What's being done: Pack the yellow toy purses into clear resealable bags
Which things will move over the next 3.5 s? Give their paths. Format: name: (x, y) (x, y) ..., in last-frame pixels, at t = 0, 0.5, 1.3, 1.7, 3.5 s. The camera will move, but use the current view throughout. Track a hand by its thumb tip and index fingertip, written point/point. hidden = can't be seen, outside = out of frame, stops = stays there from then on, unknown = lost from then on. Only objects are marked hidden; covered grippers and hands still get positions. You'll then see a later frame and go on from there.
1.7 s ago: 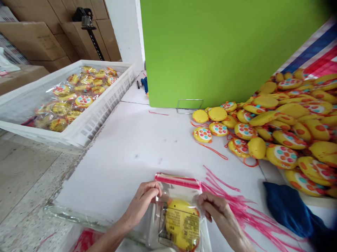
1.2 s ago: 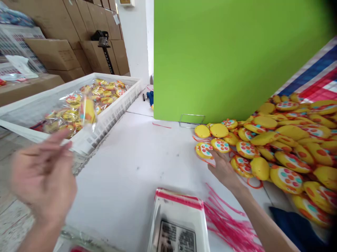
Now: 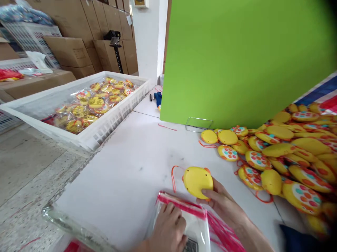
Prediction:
yellow toy purse: (198, 182) (207, 237) (192, 225) (189, 237) outside
clear resealable bag: (184, 226) outside outside outside outside
left hand: (186, 236)/(182, 229) (175, 225)/(183, 203) (166, 222)/(171, 225) (171, 218)/(164, 226) (168, 216)/(168, 222)
right hand: (201, 186)/(196, 175) (216, 245)/(203, 212) (202, 235)/(198, 208) (202, 241)/(195, 214) (199, 229)/(198, 229)

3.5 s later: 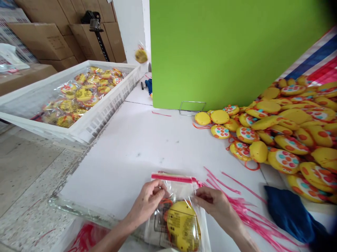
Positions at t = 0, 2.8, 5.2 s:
stack of clear resealable bags: hidden (173, 174) (177, 190)
yellow toy purse: (259, 151) (259, 151) (197, 149)
left hand: (166, 190)/(167, 194) (165, 164)/(166, 159) (178, 197)/(179, 175)

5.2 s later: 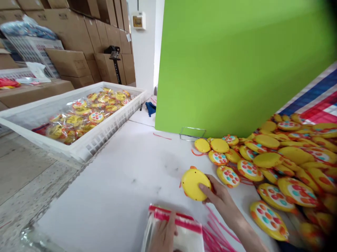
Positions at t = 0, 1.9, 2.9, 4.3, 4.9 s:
yellow toy purse: (196, 184) outside outside hidden hidden
clear resealable bag: (176, 231) outside outside hidden hidden
yellow toy purse: (269, 220) (269, 220) (269, 220) (266, 212) (205, 220)
left hand: (173, 244)/(176, 212) (167, 242)/outside (162, 237)/(164, 244) (154, 217)/(156, 207) (173, 250)/(179, 249)
right hand: (197, 182)/(198, 177) outside unknown

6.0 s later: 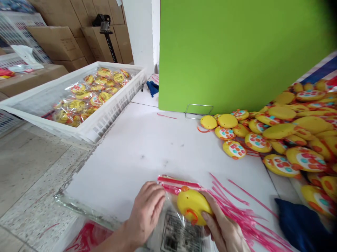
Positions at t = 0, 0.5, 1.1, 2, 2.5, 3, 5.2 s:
yellow toy purse: (194, 206) (182, 238) (186, 233) (190, 233) (190, 229) (78, 67) hidden
clear resealable bag: (179, 224) (180, 224) (181, 225) (184, 225) (184, 225) (76, 75) hidden
yellow toy purse: (234, 149) (234, 149) (234, 149) (234, 149) (234, 149) (233, 147) (183, 223)
clear resealable bag: hidden hidden hidden hidden hidden (189, 207) (174, 219)
left hand: (165, 197)/(171, 198) (177, 191)/(175, 199) (178, 198)/(182, 207) (174, 196)/(175, 199) (168, 199)/(159, 201) (165, 189)/(167, 180) (172, 189)/(174, 196)
right hand: (205, 213)/(200, 193) (191, 212)/(195, 228) (191, 193)/(189, 197) (198, 202)/(200, 204) (213, 213)/(207, 223) (232, 156)/(231, 142) (187, 211)/(179, 200)

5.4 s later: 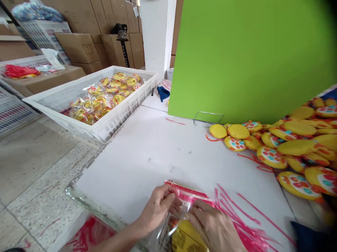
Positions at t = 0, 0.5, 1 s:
clear resealable bag: (180, 225) (184, 228) (189, 230)
left hand: (179, 192)/(179, 199) (181, 202)/(184, 213) (175, 198)/(174, 203)
right hand: (186, 212)/(188, 222) (190, 197)/(188, 203) (270, 247)/(266, 245)

